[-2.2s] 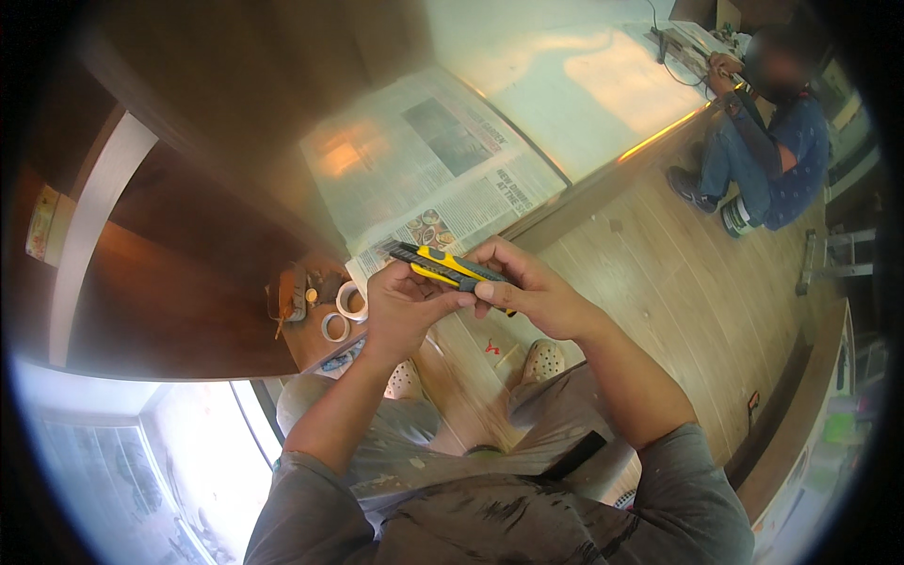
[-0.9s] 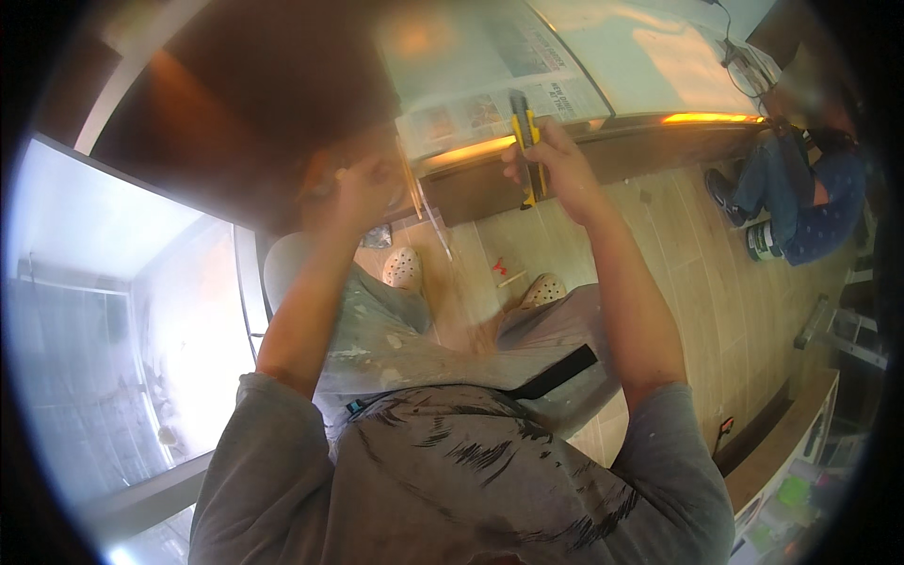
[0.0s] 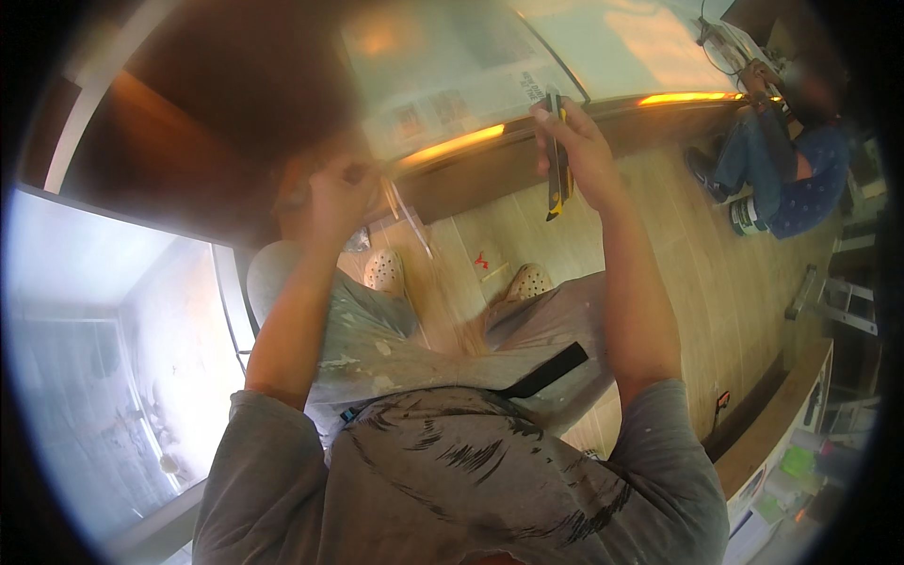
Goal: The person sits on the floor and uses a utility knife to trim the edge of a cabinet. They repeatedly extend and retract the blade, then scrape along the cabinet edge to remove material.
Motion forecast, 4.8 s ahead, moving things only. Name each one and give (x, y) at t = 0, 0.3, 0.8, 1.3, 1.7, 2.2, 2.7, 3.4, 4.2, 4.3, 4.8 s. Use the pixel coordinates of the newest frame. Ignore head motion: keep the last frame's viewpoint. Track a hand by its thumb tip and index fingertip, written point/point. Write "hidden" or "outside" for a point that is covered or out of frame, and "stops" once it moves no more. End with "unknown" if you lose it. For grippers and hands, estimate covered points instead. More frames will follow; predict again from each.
yellow and black utility knife: (557, 155) (524, 218) (570, 180) (573, 184) (561, 185) (558, 194) (542, 216) (435, 228) (439, 201) stops
left hand: (377, 170)/(370, 172) (415, 220)/(418, 201) (491, 188)/(511, 147) (434, 217)/(439, 177) (397, 207)/(392, 211) (412, 190)/(389, 185) (405, 189)/(393, 189) (398, 191)/(387, 186) stops
right hand: (536, 116)/(531, 122) (502, 238)/(511, 223) (546, 203)/(562, 197) (548, 202)/(562, 197) (540, 207)/(556, 200) (541, 218)/(552, 209) (496, 192)/(504, 196) (432, 202)/(435, 195) (442, 185)/(449, 180) stops

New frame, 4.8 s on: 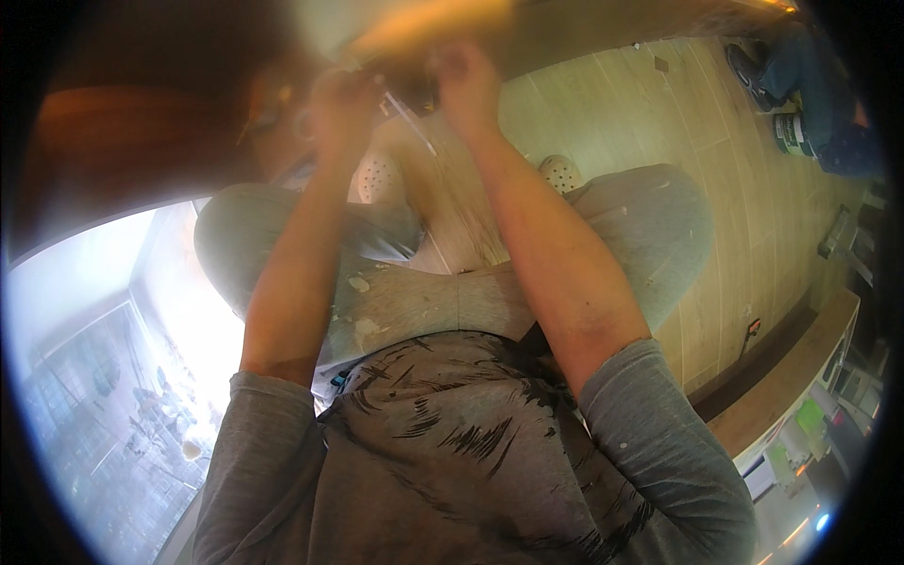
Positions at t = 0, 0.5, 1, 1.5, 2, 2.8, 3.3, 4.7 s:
yellow and black utility knife: (434, 86) (427, 90) (425, 87) (424, 87) (417, 91) (411, 135) outside (473, 33)
left hand: (376, 83)/(362, 79) (377, 83)/(364, 79) (378, 84)/(366, 80) (378, 84)/(365, 79) (379, 84)/(368, 81) (422, 133)/(424, 103) outside (457, 9)/(485, 19)
right hand: (435, 64)/(442, 56) (422, 70)/(429, 60) (432, 69)/(438, 57) (428, 66)/(436, 57) (418, 72)/(424, 62) (405, 90)/(410, 75) (409, 2)/outside (495, 32)/(498, 22)

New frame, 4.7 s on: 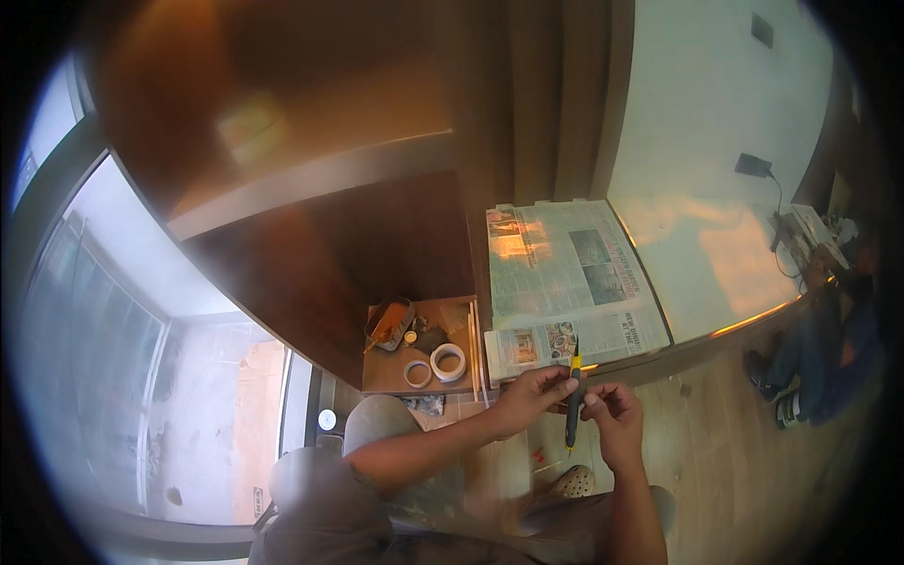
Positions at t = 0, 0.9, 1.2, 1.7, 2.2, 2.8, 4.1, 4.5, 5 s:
yellow and black utility knife: (573, 395) (566, 402) (566, 409) (570, 419) (576, 420) stops
left hand: (572, 380)/(581, 383) (562, 377)/(578, 385) (562, 384)/(579, 387) (569, 399)/(583, 401) (565, 405)/(583, 409) (569, 425)/(581, 425) (573, 420)/(583, 415) (572, 420)/(584, 408) (571, 415)/(583, 407)
right hand: (586, 401)/(589, 394) (574, 412)/(580, 394) (575, 408)/(582, 385) (583, 403)/(588, 382) (577, 404)/(594, 396) (572, 406)/(599, 416) stops

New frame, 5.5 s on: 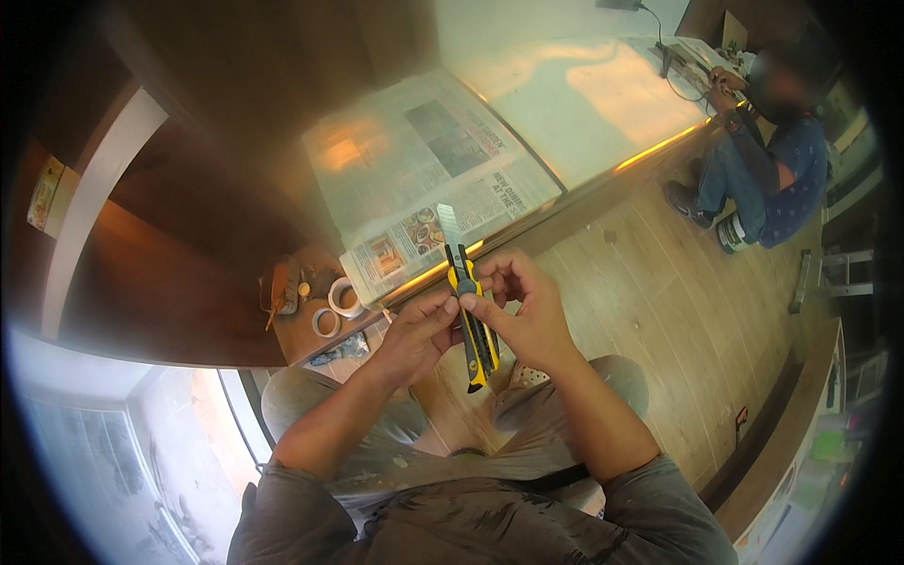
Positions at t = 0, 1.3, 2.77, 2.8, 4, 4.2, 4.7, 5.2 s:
yellow and black utility knife: (470, 315) (475, 288) (461, 304) (459, 307) (460, 290) (469, 290) (467, 297) (469, 300)
left hand: (449, 296)/(478, 288) (446, 289)/(452, 275) (436, 292)/(460, 287) (438, 295)/(461, 291) (426, 282)/(445, 285) (440, 283)/(457, 282) (437, 283)/(462, 291) (440, 289)/(466, 306)
right hand: (466, 300)/(484, 281) (469, 309)/(477, 267) (460, 323)/(460, 284) (459, 325)/(459, 287) (461, 309)/(468, 267) (465, 310)/(468, 267) (461, 317)/(462, 278) (461, 316)/(463, 279)

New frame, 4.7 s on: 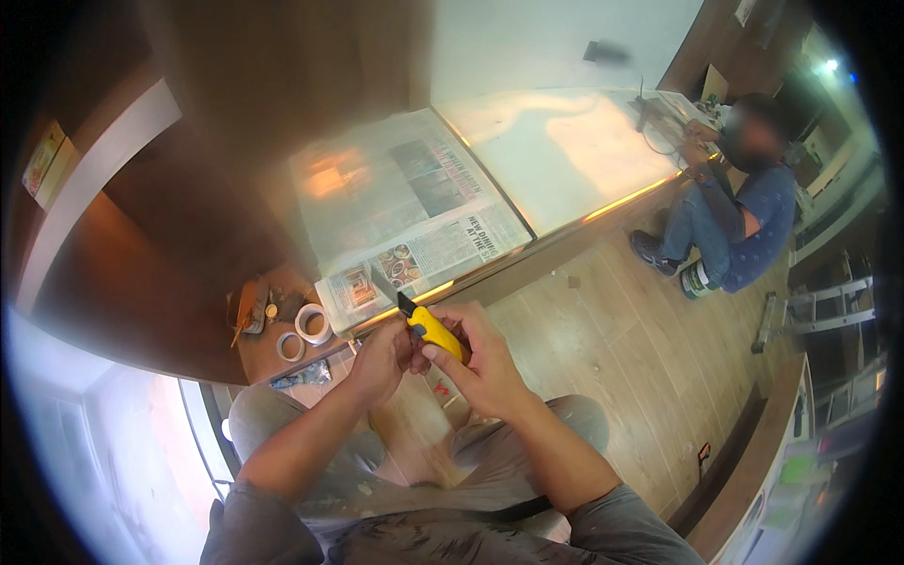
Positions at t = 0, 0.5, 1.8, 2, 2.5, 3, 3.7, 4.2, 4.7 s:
yellow and black utility knife: (436, 332) (438, 334) (498, 261) (493, 248) (492, 246) (498, 246) stops
left hand: (408, 317)/(431, 326) (411, 322)/(435, 340) (396, 131)/(385, 118) stops
right hand: (430, 350)/(434, 313) (431, 349)/(434, 314) (508, 258)/(495, 251) (502, 245)/(488, 240) (503, 241)/(488, 237) (509, 242)/(494, 236) stops

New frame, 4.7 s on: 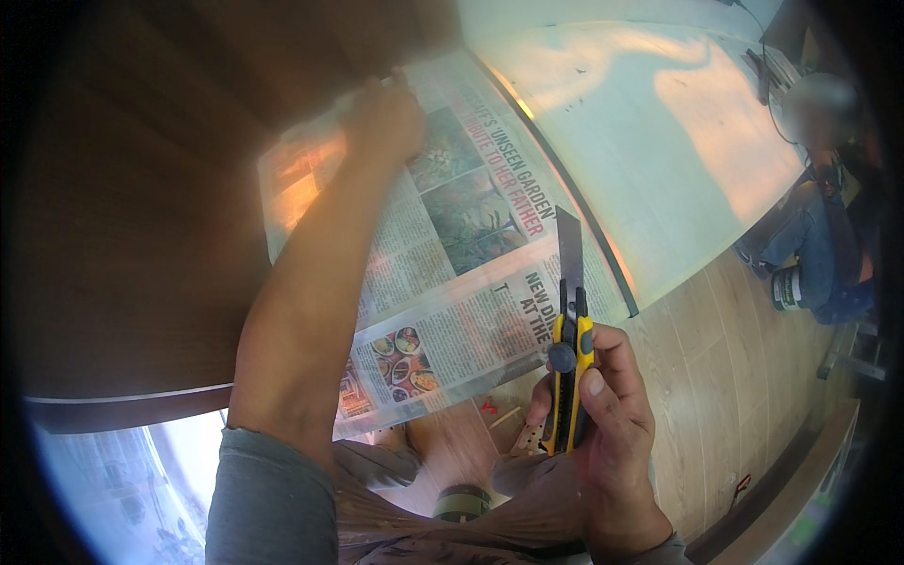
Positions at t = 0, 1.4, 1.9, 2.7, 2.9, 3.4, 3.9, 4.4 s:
yellow and black utility knife: (568, 367) (563, 410) (550, 410) (464, 380) (462, 387) (476, 391) (485, 392) (487, 386)
left hand: (410, 88)/(396, 69) (490, 433)/(476, 403) (540, 389)/(543, 359) (453, 384)/(450, 361) (447, 391)/(453, 372) (466, 397)/(460, 375) (478, 398)/(478, 376) (481, 399)/(476, 371)
right hand: (590, 373)/(567, 335) (589, 373)/(562, 368) (586, 382)/(546, 338) (483, 368)/(458, 330) (479, 374)/(455, 334) (491, 382)/(465, 339) (496, 375)/(475, 334) (496, 372)/(477, 326)

